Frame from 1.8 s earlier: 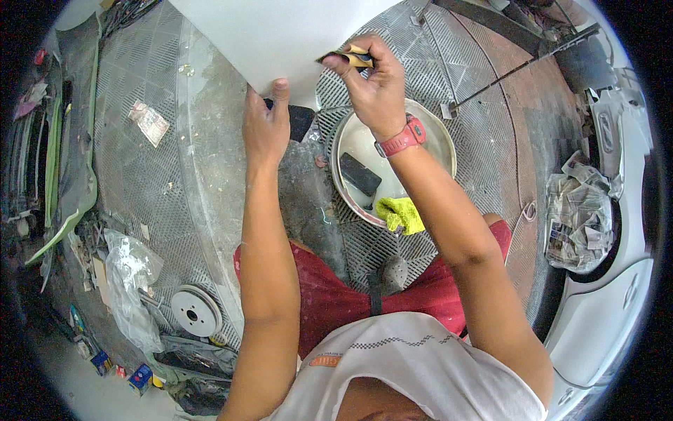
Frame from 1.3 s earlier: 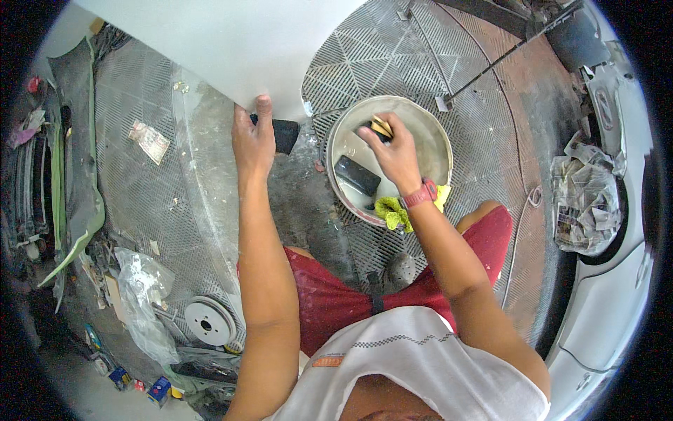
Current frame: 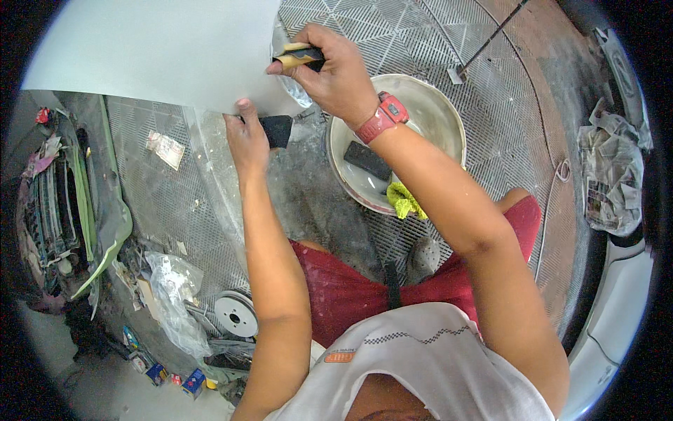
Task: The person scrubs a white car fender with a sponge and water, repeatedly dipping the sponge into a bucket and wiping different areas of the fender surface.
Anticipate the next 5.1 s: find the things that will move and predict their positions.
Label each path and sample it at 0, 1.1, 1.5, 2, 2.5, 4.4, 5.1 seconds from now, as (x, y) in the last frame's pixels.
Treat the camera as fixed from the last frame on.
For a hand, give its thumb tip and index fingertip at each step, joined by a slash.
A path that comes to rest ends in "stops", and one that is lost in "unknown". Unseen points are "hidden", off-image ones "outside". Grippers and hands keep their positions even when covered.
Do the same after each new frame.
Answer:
folded black and tan sandpaper: (300, 58) (290, 33) (283, 68) (396, 150) (396, 159) (307, 48) (304, 48)
black and yellow sanding sponge: (271, 131) (274, 131) (271, 131) (258, 108) (261, 106) (250, 143) (252, 135)
left hand: (241, 96)/(233, 92) (246, 95)/(237, 90) (244, 94)/(234, 90) (270, 64)/(174, 87) (267, 55)/(160, 91) (203, 90)/(230, 120) (203, 84)/(228, 108)
right hand: (268, 68)/(294, 45) (258, 67)/(286, 36) (264, 79)/(284, 53) (392, 167)/(396, 133) (391, 170)/(392, 144) (271, 73)/(290, 51) (262, 70)/(291, 51)

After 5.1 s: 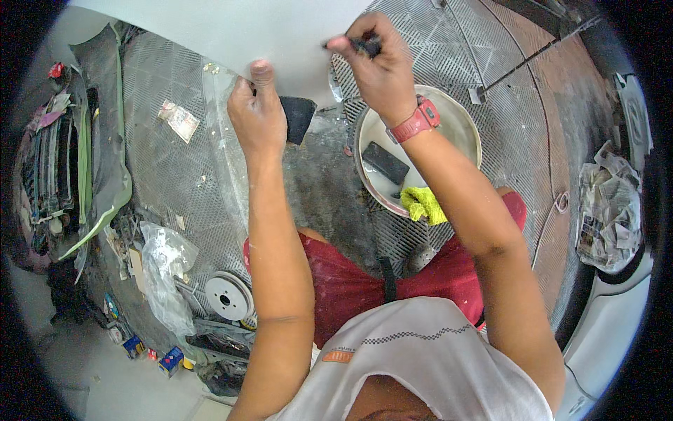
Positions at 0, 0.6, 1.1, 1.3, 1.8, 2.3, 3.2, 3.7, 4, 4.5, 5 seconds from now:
folded black and tan sandpaper: (361, 46) (356, 46) (358, 46) (357, 42) (351, 102) (328, 94) (328, 106) (360, 50) (357, 44) (357, 49) (364, 52)
black and yellow sanding sponge: (293, 118) (294, 119) (292, 119) (289, 119) (281, 117) (278, 118) (279, 120) (284, 119) stops
left hand: (261, 57)/(270, 87) (261, 56)/(270, 90) (259, 57)/(269, 88) (253, 60)/(265, 93) (250, 62)/(259, 96) (246, 60)/(263, 88) (243, 61)/(262, 91) (250, 58)/(267, 91) (256, 58)/(266, 94) (258, 58)/(269, 87) (254, 58)/(265, 95)
right hand: (317, 57)/(346, 46) (317, 56)/(342, 48) (328, 46)/(337, 50) (328, 43)/(341, 49) (332, 108)/(350, 45) (323, 102)/(320, 40) (323, 118)/(322, 57) (336, 55)/(350, 44) (332, 49)/(347, 40) (332, 50)/(345, 43) (337, 49)/(347, 39)

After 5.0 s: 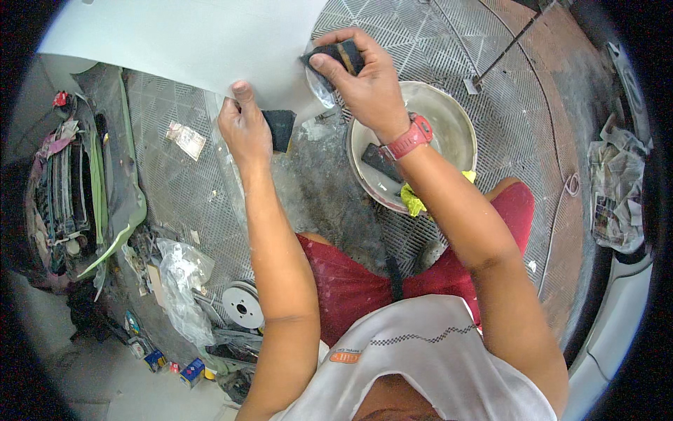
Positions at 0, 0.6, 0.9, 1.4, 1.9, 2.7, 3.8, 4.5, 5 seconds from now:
folded black and tan sandpaper: (336, 58) (329, 59) (322, 67) (322, 70) (336, 83) (328, 58) (324, 60) hidden hidden
black and yellow sanding sponge: (274, 129) (276, 131) (277, 131) (277, 130) (270, 131) (270, 130) (273, 130) (283, 127) (291, 128)
left hand: (236, 79)/(255, 110) (238, 77)/(255, 112) (241, 77)/(256, 111) (239, 78)/(256, 111) (234, 81)/(251, 111) (231, 83)/(250, 108) (236, 80)/(253, 109) (243, 78)/(261, 101) (251, 84)/(240, 78)
right hand: (310, 59)/(319, 48) (306, 60)/(313, 59) (305, 58)/(309, 59) (301, 61)/(308, 66) (315, 79)/(322, 75) (295, 72)/(321, 44) (296, 71)/(310, 61) (313, 78)/(342, 43) (315, 102)/(331, 94)

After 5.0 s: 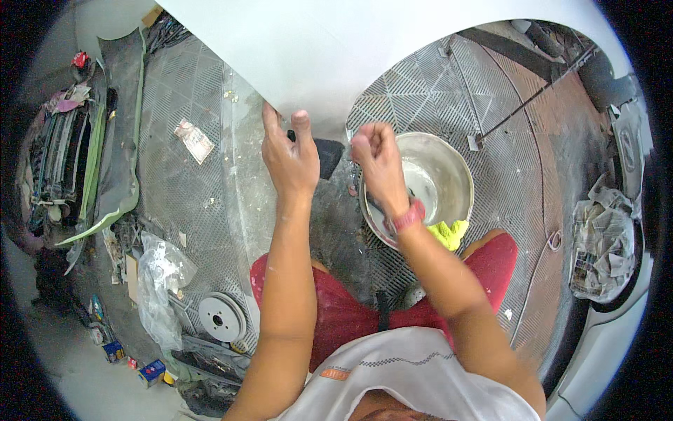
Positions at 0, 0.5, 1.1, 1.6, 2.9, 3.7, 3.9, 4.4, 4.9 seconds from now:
black and yellow sanding sponge: (323, 156) (407, 186) (407, 195) (483, 126) hidden hidden hidden (597, 36) outside
left hand: (302, 106)/(283, 97) (366, 103)/(242, 99) (354, 111)/(247, 106) (334, 107)/(248, 98) (246, 103)/(266, 88) (243, 104)/(263, 88) (241, 104)/(258, 89) (239, 105)/(255, 90) (243, 102)/(263, 86)
right hand: (345, 136)/(357, 132) (418, 182)/(417, 170) (409, 181)/(414, 179) (487, 144)/(487, 116) unknown

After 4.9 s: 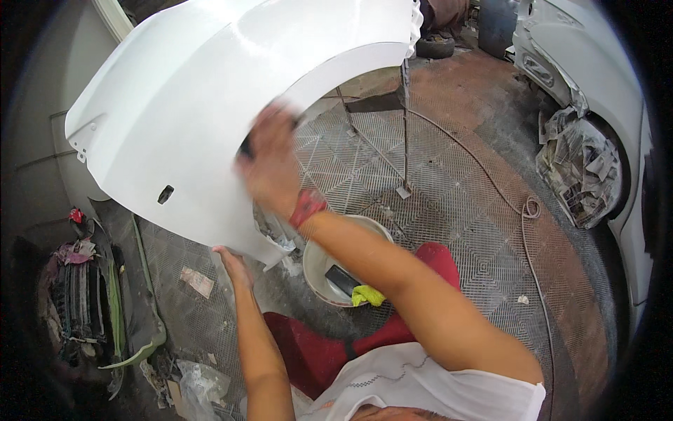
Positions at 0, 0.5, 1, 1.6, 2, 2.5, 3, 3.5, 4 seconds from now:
black and yellow sanding sponge: (263, 137) (260, 129) (254, 138) (216, 80) (129, 140) (124, 142) (109, 91) (84, 122) (102, 124)
left hand: (210, 249)/(222, 234) (214, 246)/(228, 232) (217, 245)/(230, 230) (224, 242)/(238, 231) (230, 241)/(243, 231) (240, 238)/(250, 228) (235, 238)/(241, 223) (239, 236)/(241, 220) (239, 231)/(241, 217)
right hand: (245, 157)/(264, 116) (239, 166)/(246, 114) (248, 176)/(232, 133) (209, 117)/(197, 74) (136, 173)/(122, 140) (125, 173)/(108, 142) (107, 118)/(94, 80) (80, 139)/(67, 118) (109, 148)/(92, 127)

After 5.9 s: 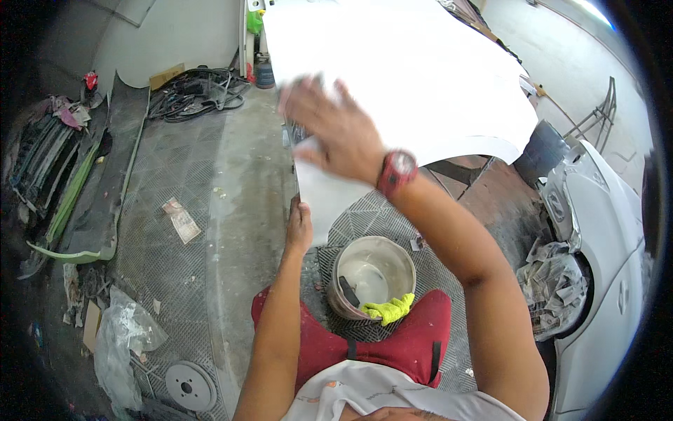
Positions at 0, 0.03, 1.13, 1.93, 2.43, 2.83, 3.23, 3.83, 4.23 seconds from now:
black and yellow sanding sponge: (306, 111) (315, 86) (302, 232) (322, 207) (325, 169) (329, 178) (322, 204) (314, 194) (327, 203)
left hand: (301, 200)/(301, 195) (301, 201)/(299, 198) (280, 251)/(293, 229) (336, 215)/(304, 199) (358, 171)/(313, 161) (344, 192)/(342, 157) (331, 208)/(343, 182) (336, 188)/(302, 175) (349, 193)/(305, 195)
right hand: (294, 123)/(285, 80) (293, 109)/(290, 63) (308, 252)/(304, 222) (406, 132)/(397, 159) (400, 138)/(409, 142) (397, 138)/(406, 142) (407, 147)/(390, 139) (416, 147)/(393, 136) (420, 147)/(396, 136)

